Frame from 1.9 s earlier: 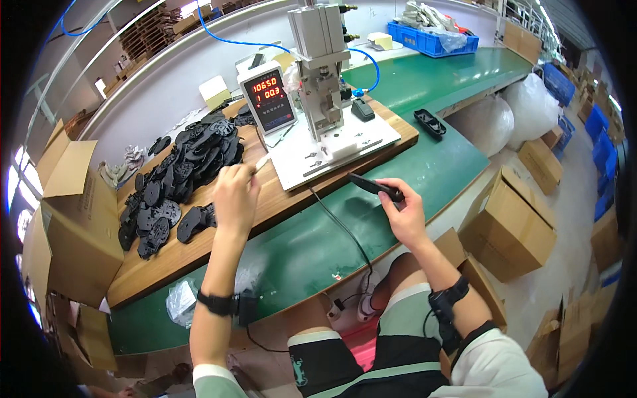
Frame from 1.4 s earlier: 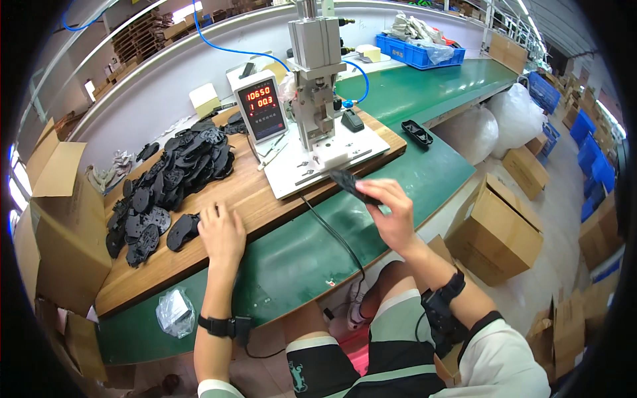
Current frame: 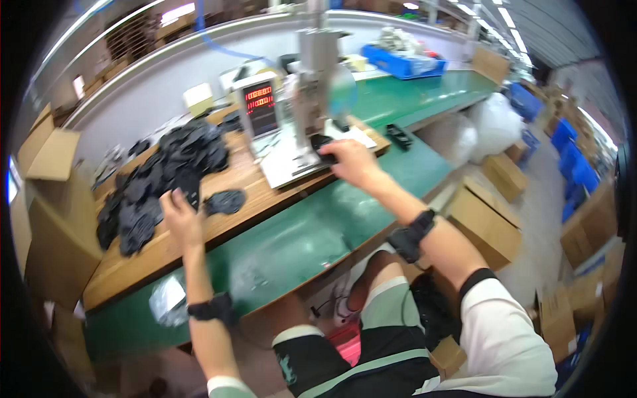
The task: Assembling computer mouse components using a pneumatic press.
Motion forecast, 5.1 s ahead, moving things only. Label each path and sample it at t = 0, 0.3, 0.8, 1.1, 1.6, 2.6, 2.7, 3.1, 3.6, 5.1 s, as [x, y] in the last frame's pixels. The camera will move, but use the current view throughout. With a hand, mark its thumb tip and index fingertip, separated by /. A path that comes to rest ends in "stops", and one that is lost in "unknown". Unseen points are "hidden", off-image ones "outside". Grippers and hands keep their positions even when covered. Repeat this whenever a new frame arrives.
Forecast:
black mouse base plate: [323, 148] [312, 149] [311, 147] [306, 150] [312, 150] [432, 300] [431, 301] hidden hidden hidden
black mouse base plate: [186, 188] [197, 198] [204, 194] [186, 196] [193, 194] [307, 165] [308, 156] [308, 148] [308, 152] [312, 148]
black mouse base plate: [225, 202] [225, 202] [225, 202] [225, 202] [225, 202] [225, 202] [225, 202] [225, 202] [225, 202] [241, 197]
left hand: [174, 194]/[172, 195] [186, 198]/[181, 183] [193, 201]/[193, 186] [186, 200]/[181, 196] [205, 202]/[185, 191] [299, 182]/[316, 160] [305, 173]/[321, 152] [309, 167]/[315, 151] [309, 165]/[315, 152] [250, 232]/[245, 205]
right hand: [331, 165]/[319, 153] [321, 162]/[311, 156] [317, 161]/[309, 157] [314, 166]/[305, 156] [322, 165]/[313, 157] [430, 297]/[432, 293] [430, 300]/[432, 296] [439, 270]/[433, 264] [506, 330]/[552, 314] [323, 164]/[313, 153]

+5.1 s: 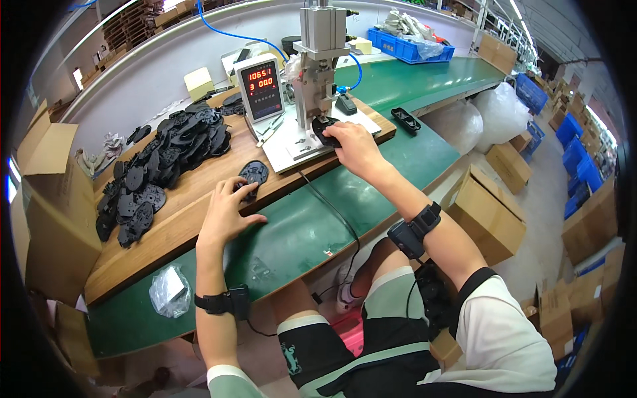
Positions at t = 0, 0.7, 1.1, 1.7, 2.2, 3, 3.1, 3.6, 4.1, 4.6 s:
black mouse base plate: [326, 130] [326, 130] [344, 116] [435, 273] hidden hidden hidden hidden hidden hidden
black mouse base plate: [252, 178] [239, 168] [296, 152] [329, 128] [330, 129] [329, 133] [332, 131] [331, 131] [326, 132] [394, 168]
black mouse base plate: [135, 225] [135, 225] [135, 225] [135, 225] [135, 225] [135, 225] [135, 225] [146, 214] [233, 206] [326, 137]
left hand: [259, 215]/[254, 187] [240, 179]/[236, 167] [287, 176]/[300, 154] [329, 146]/[338, 131] [328, 145]/[339, 130] [249, 178]/[251, 145] [191, 196]/[191, 168] [145, 234]/[142, 223] [226, 226]/[224, 205] [316, 159]/[336, 133]
right hand: [337, 147]/[328, 136] [341, 146]/[330, 134] [357, 127]/[345, 119] [437, 274]/[435, 266] [415, 259]/[413, 254] [347, 148]/[336, 136] [345, 148]/[334, 136] [342, 147]/[331, 136] [339, 147]/[330, 138] [400, 176]/[401, 166]

